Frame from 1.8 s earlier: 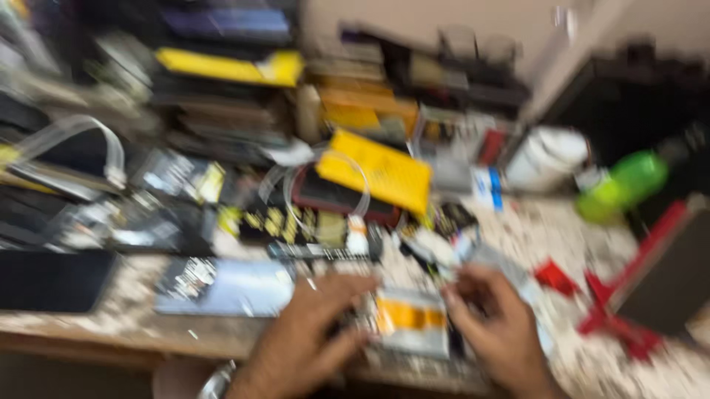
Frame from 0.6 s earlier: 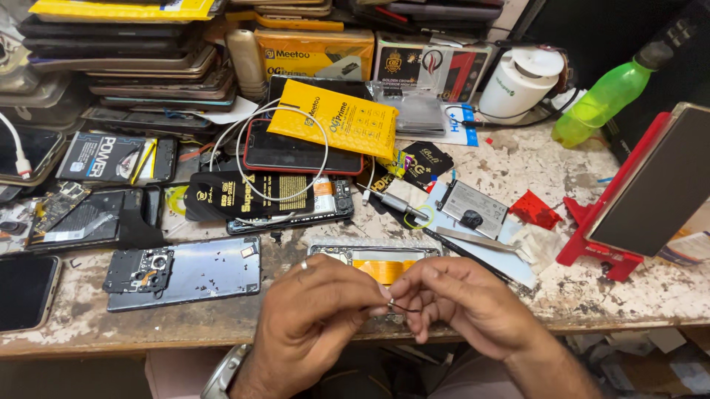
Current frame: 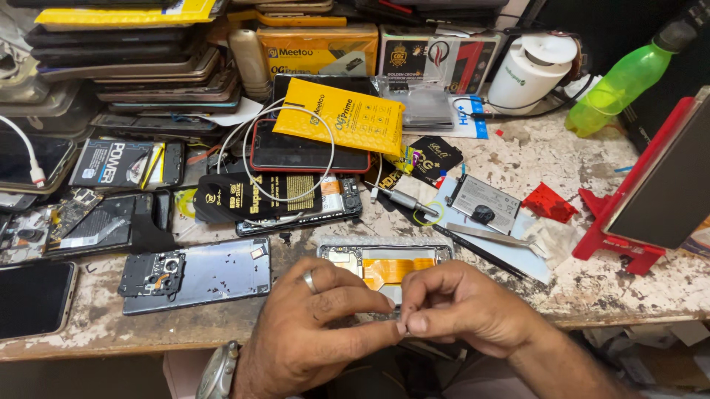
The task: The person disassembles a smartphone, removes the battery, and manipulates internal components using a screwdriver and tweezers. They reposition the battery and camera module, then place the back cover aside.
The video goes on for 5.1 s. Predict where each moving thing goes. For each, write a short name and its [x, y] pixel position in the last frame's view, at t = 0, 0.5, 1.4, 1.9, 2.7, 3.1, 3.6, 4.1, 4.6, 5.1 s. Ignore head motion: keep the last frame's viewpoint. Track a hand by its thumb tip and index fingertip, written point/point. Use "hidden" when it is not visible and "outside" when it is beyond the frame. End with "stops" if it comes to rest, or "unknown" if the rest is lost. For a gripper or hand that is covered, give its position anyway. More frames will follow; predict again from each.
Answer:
opened smartphone with orange flex cable: [385, 269] [383, 279] stops
thin black cable: [399, 317] [426, 244] [410, 227] [394, 235] [395, 234] [395, 231] [393, 230] [395, 226] [393, 235] [391, 235]
left hand: [370, 340]/[394, 331] [371, 330]/[357, 246] [360, 324]/[357, 264] [360, 323]/[357, 252] [364, 327]/[362, 265] [362, 328]/[379, 265] [362, 326]/[378, 263] [359, 326]/[378, 264] stops
right hand: [415, 322]/[410, 323] [449, 253]/[449, 248] [427, 251]/[424, 232] [416, 253]/[411, 233] [414, 254]/[405, 228] [416, 255]/[409, 226] [406, 250]/[409, 228] [413, 248]/[408, 222] [414, 257]/[409, 228] [426, 259]/[417, 242]

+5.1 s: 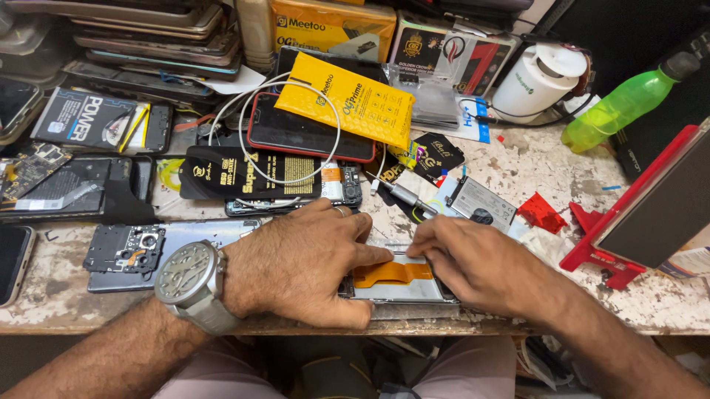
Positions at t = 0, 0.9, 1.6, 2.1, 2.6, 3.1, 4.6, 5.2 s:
opened smartphone with orange flex cable: [388, 277] [388, 277] [386, 278] [376, 278] [362, 280] [359, 283] [362, 277] [363, 278]
thin black cable: [395, 230] [393, 229] [392, 238] [376, 233] [360, 225] [351, 221] [363, 216] [397, 240]
left hand: [360, 316]/[380, 258] [358, 314]/[378, 258] [362, 316]/[372, 236] [355, 314]/[351, 231] [352, 314]/[348, 232] [351, 315]/[342, 230] [352, 308]/[332, 240] [352, 312]/[337, 244]
right hand: [429, 257]/[421, 239] [413, 254]/[405, 219] [411, 252]/[406, 226] [392, 249]/[393, 222] [377, 247]/[365, 215] [362, 253]/[353, 213] [371, 228]/[377, 216] [375, 255]/[387, 251]

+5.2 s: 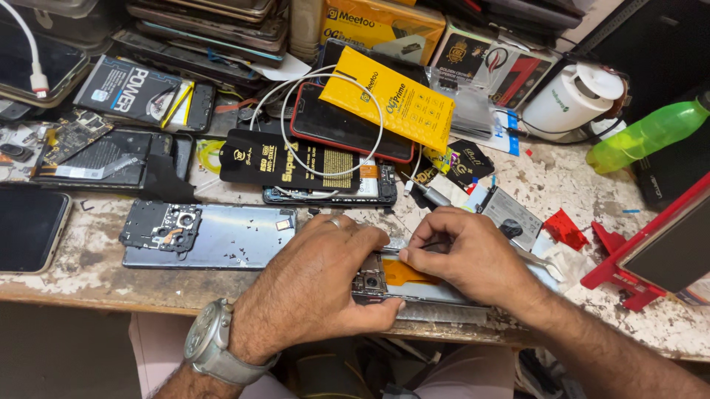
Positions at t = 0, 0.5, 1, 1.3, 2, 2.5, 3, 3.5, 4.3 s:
opened smartphone with orange flex cable: [404, 278] [409, 280] [411, 283] [410, 283] [411, 281] [418, 280] [412, 286] [407, 280] [372, 266]
thin black cable: [430, 243] [429, 248] [420, 249] [414, 249] [400, 251] [408, 238] [417, 225] [418, 220] [434, 257]
left hand: [391, 310]/[378, 241] [390, 316]/[381, 261] [393, 318]/[381, 264] [393, 318]/[379, 265] [396, 318]/[382, 258] [396, 314]/[390, 253] [390, 326]/[395, 259] [378, 311]/[394, 243] [381, 301]/[362, 218]
right hand: [407, 256]/[417, 253] [408, 258]/[420, 254] [411, 258]/[420, 254] [411, 258]/[420, 249] [414, 252]/[421, 247] [447, 329]/[443, 234] [437, 332]/[428, 228] [431, 328]/[430, 222] [400, 349]/[435, 250]

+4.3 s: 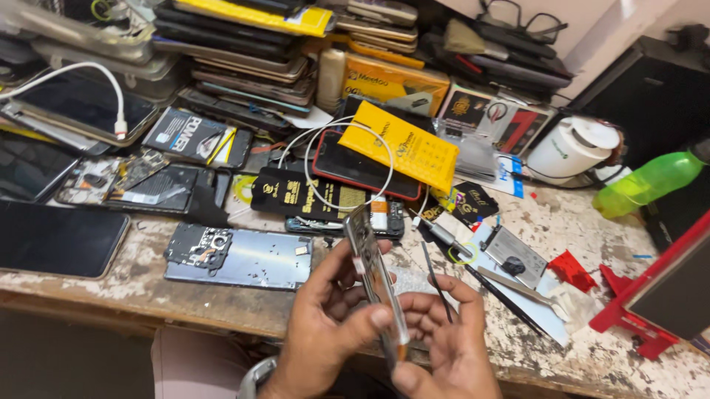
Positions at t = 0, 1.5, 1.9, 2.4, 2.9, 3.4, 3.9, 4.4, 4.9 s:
opened smartphone with orange flex cable: [377, 286] [374, 309] [377, 312] [390, 317] [386, 318] [383, 315] [380, 315] [382, 319] [381, 321]
thin black cable: [435, 282] [407, 307] hidden hidden hidden hidden [423, 281] [418, 250] [413, 242]
left hand: [382, 311]/[370, 242] [368, 299]/[384, 261] [373, 305]/[384, 262] [389, 327]/[393, 270] [387, 315]/[392, 260] [385, 318]/[379, 255] [373, 326]/[375, 264] [381, 337]/[373, 267] [374, 342]/[380, 283]
right hand: [401, 365]/[437, 277] [420, 325]/[425, 307] [403, 336]/[415, 329] [416, 328]/[418, 320] [419, 333]/[419, 329] [414, 341]/[421, 332] [405, 317]/[431, 286] [400, 293]/[414, 252] [403, 293]/[408, 243]

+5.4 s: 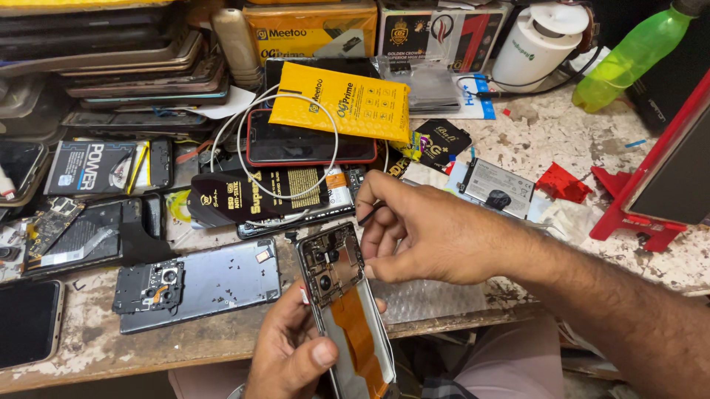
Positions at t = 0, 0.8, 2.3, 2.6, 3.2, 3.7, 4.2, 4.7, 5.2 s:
thin black cable: [371, 213] [367, 220] [367, 221] [367, 222] [367, 219] [368, 227] [369, 224] [368, 227] [369, 235]
left hand: [327, 342]/[346, 272] [315, 335]/[345, 270] [317, 331]/[351, 267] [321, 333]/[352, 268] [337, 326]/[353, 267] [355, 325]/[342, 246] [367, 334]/[346, 248] [370, 335]/[345, 248] [353, 327]/[332, 245]
right hand: [373, 272]/[366, 225] [367, 265]/[366, 225] [372, 272]/[367, 230] [370, 272]/[368, 226] [372, 274]/[363, 225] [368, 283]/[371, 225] [367, 270]/[366, 221] [363, 267]/[366, 220] [390, 255]/[392, 247]

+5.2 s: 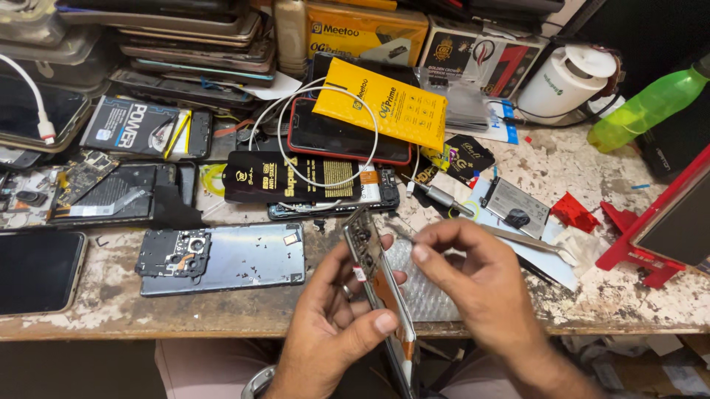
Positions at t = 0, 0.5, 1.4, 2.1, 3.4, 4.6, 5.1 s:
opened smartphone with orange flex cable: [382, 297] [380, 297] [382, 299] [381, 293] [401, 294] stops
thin black cable: [402, 234] [410, 251] [427, 284] hidden [431, 258] stops
left hand: [389, 316]/[367, 238] [390, 321]/[360, 239] [397, 332]/[357, 240] [395, 323]/[343, 231] [418, 325]/[329, 230] stops
right hand: [421, 255]/[422, 248] [400, 275]/[409, 274] [390, 269]/[409, 279] [409, 280]/[410, 274] [397, 264]/[413, 267] [398, 265]/[405, 269] [398, 263]/[411, 266]

